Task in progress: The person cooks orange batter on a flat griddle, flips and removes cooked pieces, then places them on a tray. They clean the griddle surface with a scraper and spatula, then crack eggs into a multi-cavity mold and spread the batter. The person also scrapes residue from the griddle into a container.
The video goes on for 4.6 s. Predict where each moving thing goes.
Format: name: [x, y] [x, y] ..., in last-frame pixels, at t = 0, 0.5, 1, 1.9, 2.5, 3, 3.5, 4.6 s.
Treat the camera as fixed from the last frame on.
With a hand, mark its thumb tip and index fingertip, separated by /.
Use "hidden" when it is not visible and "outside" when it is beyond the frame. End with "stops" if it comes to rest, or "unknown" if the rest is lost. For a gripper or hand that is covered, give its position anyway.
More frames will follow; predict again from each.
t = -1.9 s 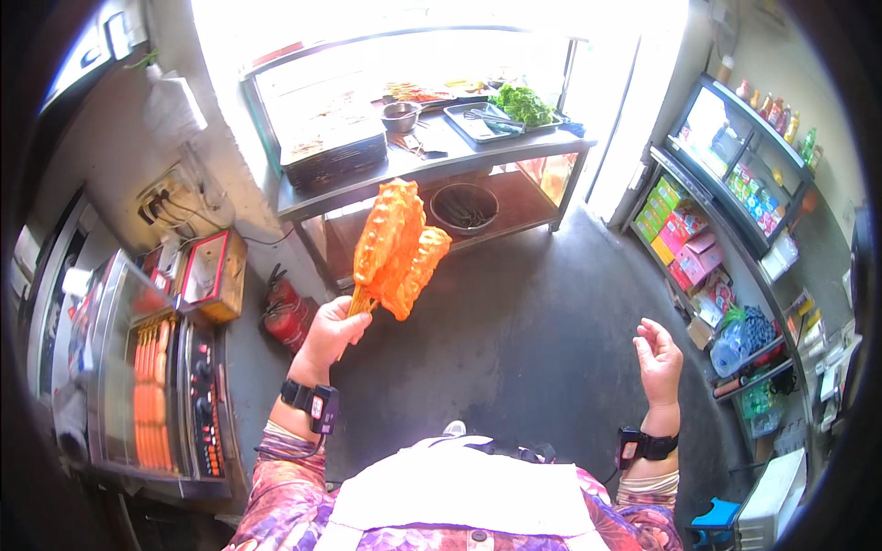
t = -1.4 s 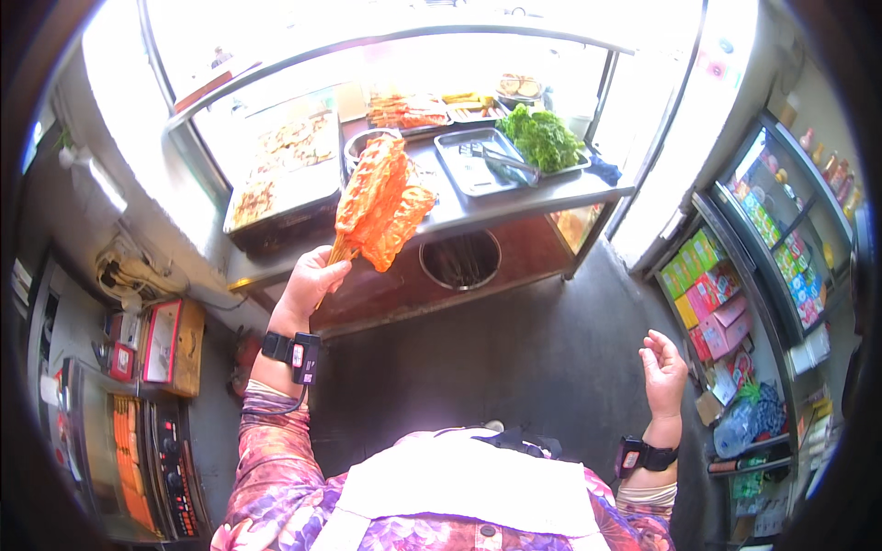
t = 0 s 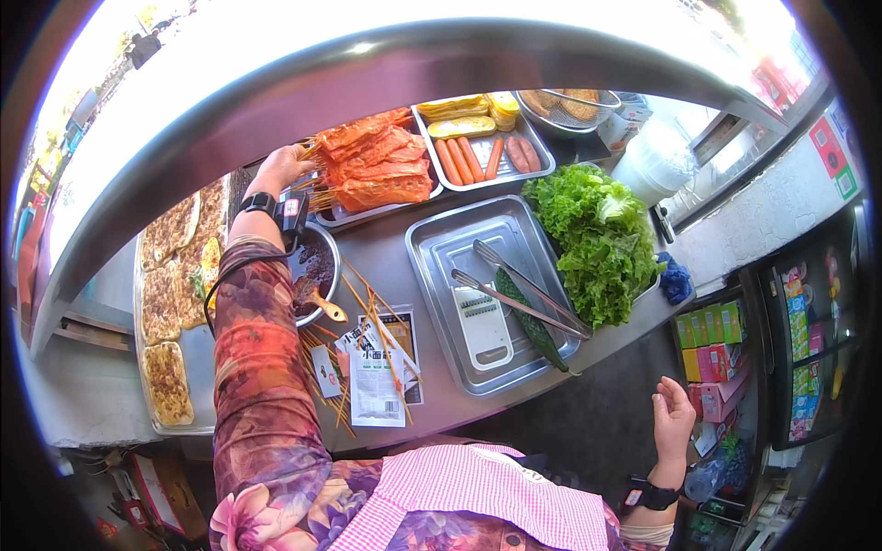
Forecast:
left hand: [312, 164]/[306, 162] [306, 154]/[300, 150] [311, 166]/[306, 165] [309, 177]/[303, 146] [269, 181]/[252, 151] [508, 426]/[515, 406] [683, 477]/[682, 474] outside
right hand: [658, 397]/[664, 379] [646, 393]/[651, 377] [640, 391]/[646, 373] [639, 394]/[643, 376] [660, 443]/[668, 427] outside/[671, 543] outside unknown

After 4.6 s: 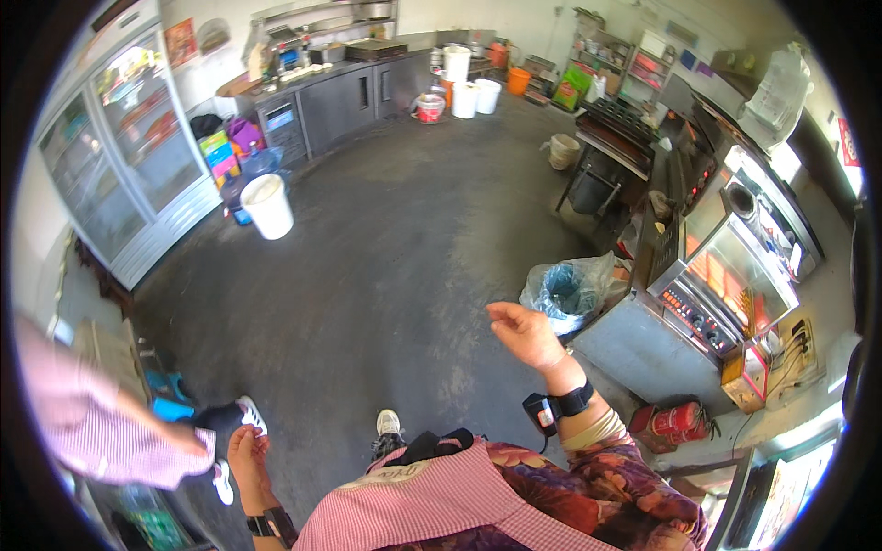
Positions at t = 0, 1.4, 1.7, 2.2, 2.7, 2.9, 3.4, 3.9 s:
left hand: [247, 431]/[250, 425] [412, 95]/[414, 96] [451, 83]/[454, 84] [453, 76]/[454, 77] [519, 72]/[520, 73] [535, 77]/[537, 78] [569, 93]/[570, 94] [579, 103]/[580, 105]
right hand: [496, 327]/[492, 307] [528, 108]/[530, 104] [539, 99]/[542, 97] [547, 84]/[550, 84] [576, 95]/[580, 98] [584, 103]/[589, 107] [586, 117]/[593, 119] [588, 105]/[593, 108]

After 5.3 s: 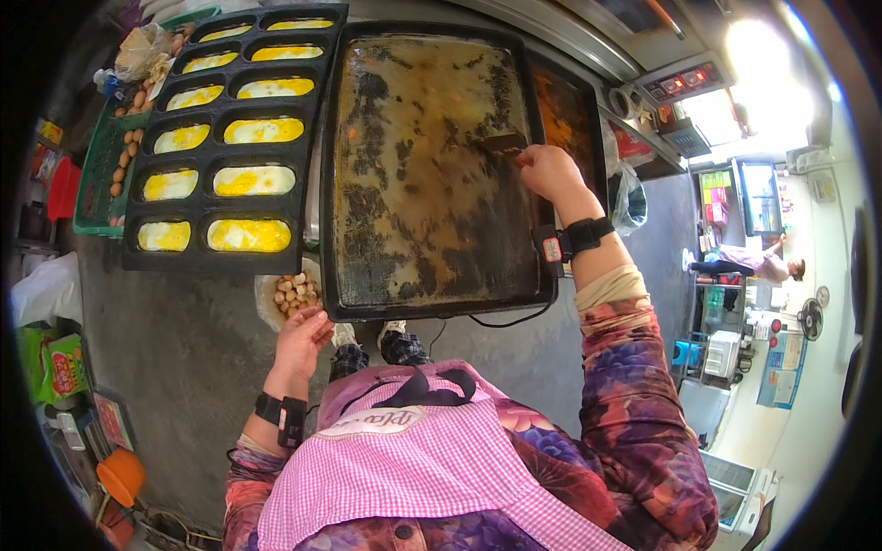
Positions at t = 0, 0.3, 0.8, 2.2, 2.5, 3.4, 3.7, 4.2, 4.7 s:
metal spatula with wooden handle: [510, 147] [501, 117] [488, 74] [479, 72] [465, 188] [435, 72] [402, 74] [364, 56] [375, 69]
left hand: [318, 314]/[316, 309] [320, 316]/[314, 311] [318, 321]/[311, 316] [324, 317]/[311, 309] [324, 312]/[315, 304] [330, 302]/[324, 294] [332, 304]/[329, 294] [337, 305]/[331, 295] [340, 306]/[335, 294]
right hand: [527, 169]/[521, 160] [517, 131]/[511, 126] [506, 83]/[505, 79] [494, 83]/[493, 82] [491, 212]/[489, 209] [450, 84]/[448, 81] [415, 82]/[415, 78] [378, 62]/[382, 61] [387, 71]/[389, 68]

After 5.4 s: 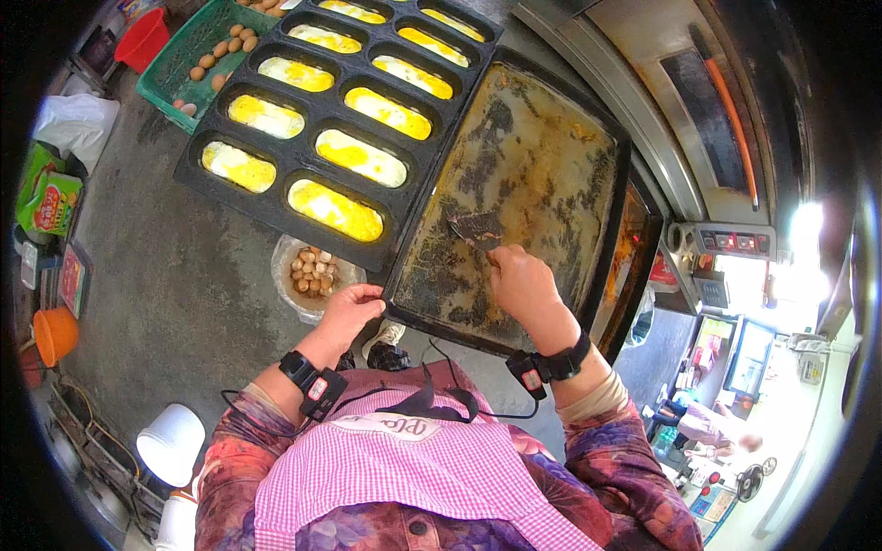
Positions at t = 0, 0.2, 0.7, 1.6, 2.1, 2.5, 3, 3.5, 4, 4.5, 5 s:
metal spatula with wooden handle: [481, 236] [493, 187] [461, 230] [478, 247] [512, 266] [536, 272] [567, 153] [543, 244] [562, 122] [538, 236] [523, 338]
right hand: [497, 262]/[498, 253] [506, 210]/[507, 206] [465, 268]/[468, 262] [495, 276]/[494, 265] [527, 297]/[525, 288] [548, 304]/[546, 296] [576, 171]/[575, 166] [556, 272]/[553, 266] [573, 134]/[575, 132] [558, 266]/[553, 258] [541, 373]/[534, 358]

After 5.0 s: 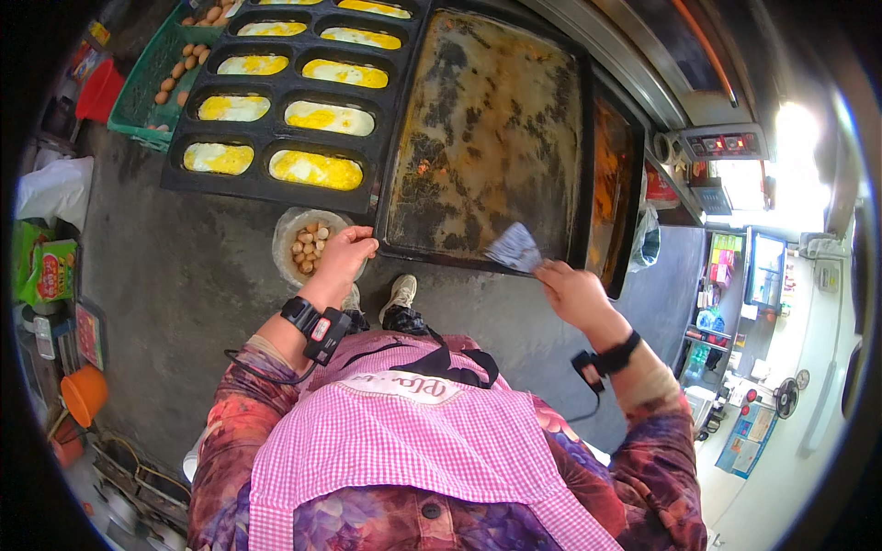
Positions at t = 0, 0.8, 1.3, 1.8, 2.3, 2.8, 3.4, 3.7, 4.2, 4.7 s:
metal spatula with wooden handle: [522, 255] [572, 269] [549, 205] [555, 225] [510, 254] [501, 318] [400, 317] [357, 332] [345, 326] [321, 428]
crumpled yellowish rag: hidden hidden hidden outside outside outside outside outside [174, 10] [109, 80]
left hand: [374, 241]/[375, 232] [372, 234]/[370, 223] [373, 241]/[374, 230] [166, 254]/[178, 246] [73, 133]/[105, 110] [100, 96]/[115, 83] [251, 2]/[257, 0] outside/[265, 3] outside [116, 60]/[112, 66]
right hand: [548, 287]/[538, 273] [595, 289]/[587, 279] [562, 228]/[558, 218] [570, 252]/[567, 238] [513, 293]/[519, 279] [489, 359]/[503, 342] [356, 368]/[382, 360] [313, 377]/[343, 371] [303, 380]/[331, 371] [283, 460]/[305, 460]

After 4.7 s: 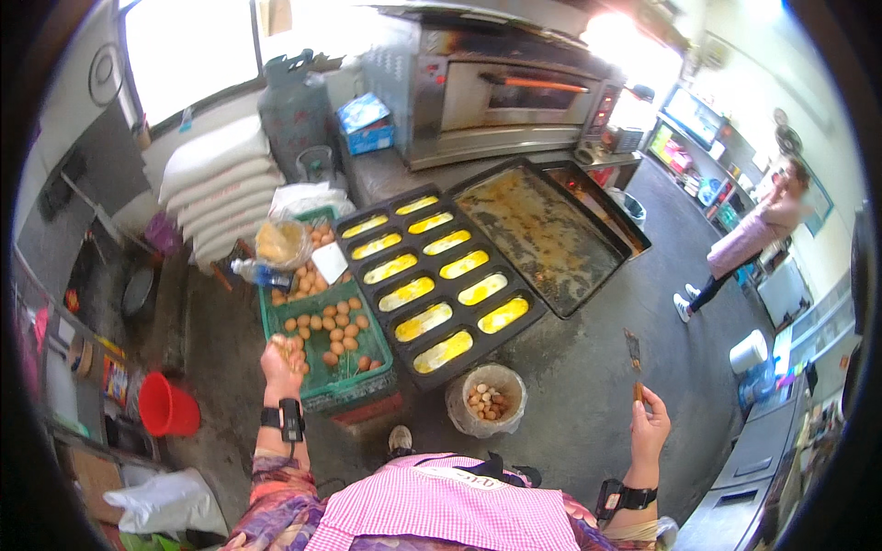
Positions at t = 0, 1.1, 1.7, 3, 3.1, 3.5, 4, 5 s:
metal spatula with wooden handle: [635, 364] [649, 388] [652, 400] [604, 384] [602, 392] [597, 376] [591, 362] [689, 359]
crumpled yellowish rag: [291, 351] [324, 376] [303, 334] hidden hidden [309, 380] [309, 380] hidden
white plastic dough scraper: [329, 262] [329, 262] [329, 262] [330, 259] [330, 259] [321, 263] [333, 262] [658, 333]
left hand: [278, 335]/[279, 341] [322, 356]/[323, 354] [292, 304]/[297, 323] [343, 284]/[329, 270] [343, 285]/[330, 269] [314, 284]/[314, 274] [313, 293]/[317, 273] [613, 350]/[637, 342]
right hand: [638, 404]/[644, 390] [643, 430]/[650, 415] [649, 414]/[654, 402] [604, 402]/[611, 394] [601, 408]/[609, 399] [600, 402]/[607, 394] [601, 395]/[605, 381] [694, 398]/[699, 383]

